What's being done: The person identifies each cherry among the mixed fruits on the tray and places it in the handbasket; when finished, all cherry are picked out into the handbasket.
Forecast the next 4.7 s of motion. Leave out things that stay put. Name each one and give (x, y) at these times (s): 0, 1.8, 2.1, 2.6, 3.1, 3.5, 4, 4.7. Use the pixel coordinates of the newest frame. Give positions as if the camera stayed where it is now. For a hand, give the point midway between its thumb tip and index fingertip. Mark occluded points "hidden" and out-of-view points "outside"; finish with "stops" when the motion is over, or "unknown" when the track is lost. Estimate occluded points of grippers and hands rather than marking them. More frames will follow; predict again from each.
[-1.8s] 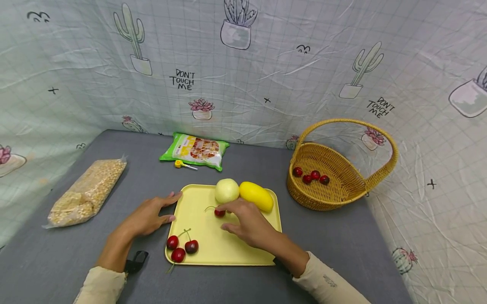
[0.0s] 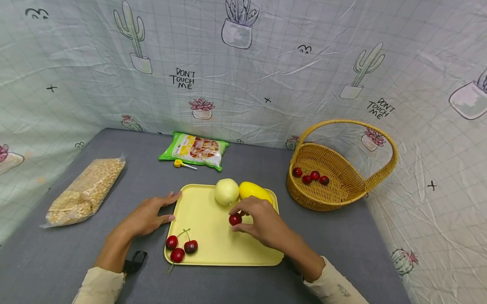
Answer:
red cherry: (235, 219) (315, 177) (320, 179) (318, 181) (317, 181) stops
right hand: (229, 225) (313, 177) (318, 179) (316, 183) (316, 181) (313, 178) (301, 173) (258, 196)

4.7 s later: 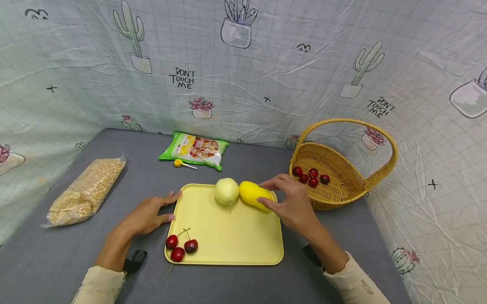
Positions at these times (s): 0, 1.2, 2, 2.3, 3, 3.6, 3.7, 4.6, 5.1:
dark red cherry: (191, 246) (191, 246) (196, 241) (204, 228) (230, 205) (262, 182) (266, 180) (311, 174) (324, 177)
right hand: (257, 195) (189, 247) (192, 245) (202, 233) (227, 208) (259, 186) (265, 184) (309, 174) (323, 178)

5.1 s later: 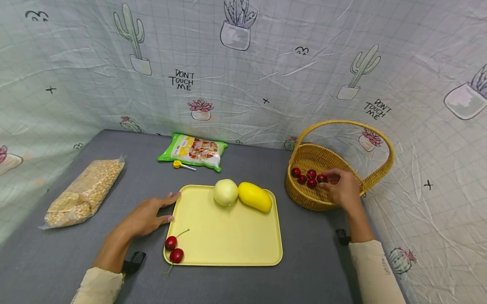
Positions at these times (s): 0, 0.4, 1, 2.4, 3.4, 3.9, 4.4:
red cherry: (177, 255) (177, 255) (177, 255) (177, 255) (177, 255) (175, 256) (187, 251)
right hand: (321, 179) (319, 183) (318, 182) (259, 198) (187, 257) (174, 266) (179, 259)

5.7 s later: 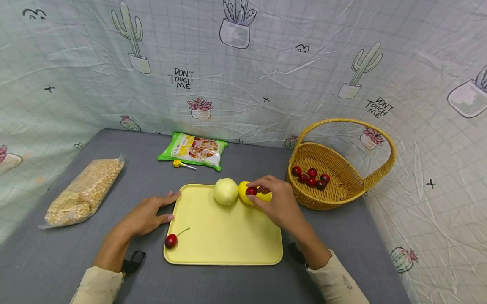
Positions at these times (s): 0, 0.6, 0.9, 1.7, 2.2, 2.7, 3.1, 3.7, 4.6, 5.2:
red cherry: (251, 192) (293, 175) (304, 175) (308, 180) (310, 180) (309, 184) stops
right hand: (246, 193) (290, 175) (302, 173) (306, 181) (308, 177) (310, 174) (303, 168) (273, 179) (217, 217) (187, 241)

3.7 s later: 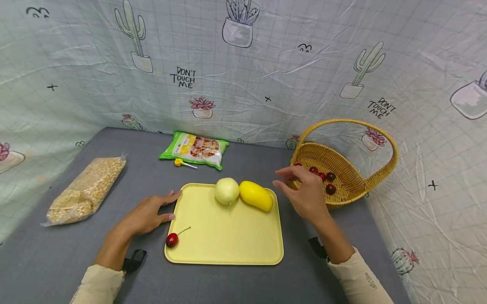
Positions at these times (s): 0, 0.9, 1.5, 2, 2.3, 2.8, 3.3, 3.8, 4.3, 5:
red cherry: (172, 240) (172, 240) (172, 240) (172, 240) (172, 240) (172, 246) (186, 232) (210, 210) (243, 188) (289, 173)
right hand: (274, 179) (218, 216) (188, 240) (172, 246) (170, 247) (170, 249) (183, 236) (208, 214) (240, 192) (287, 175)

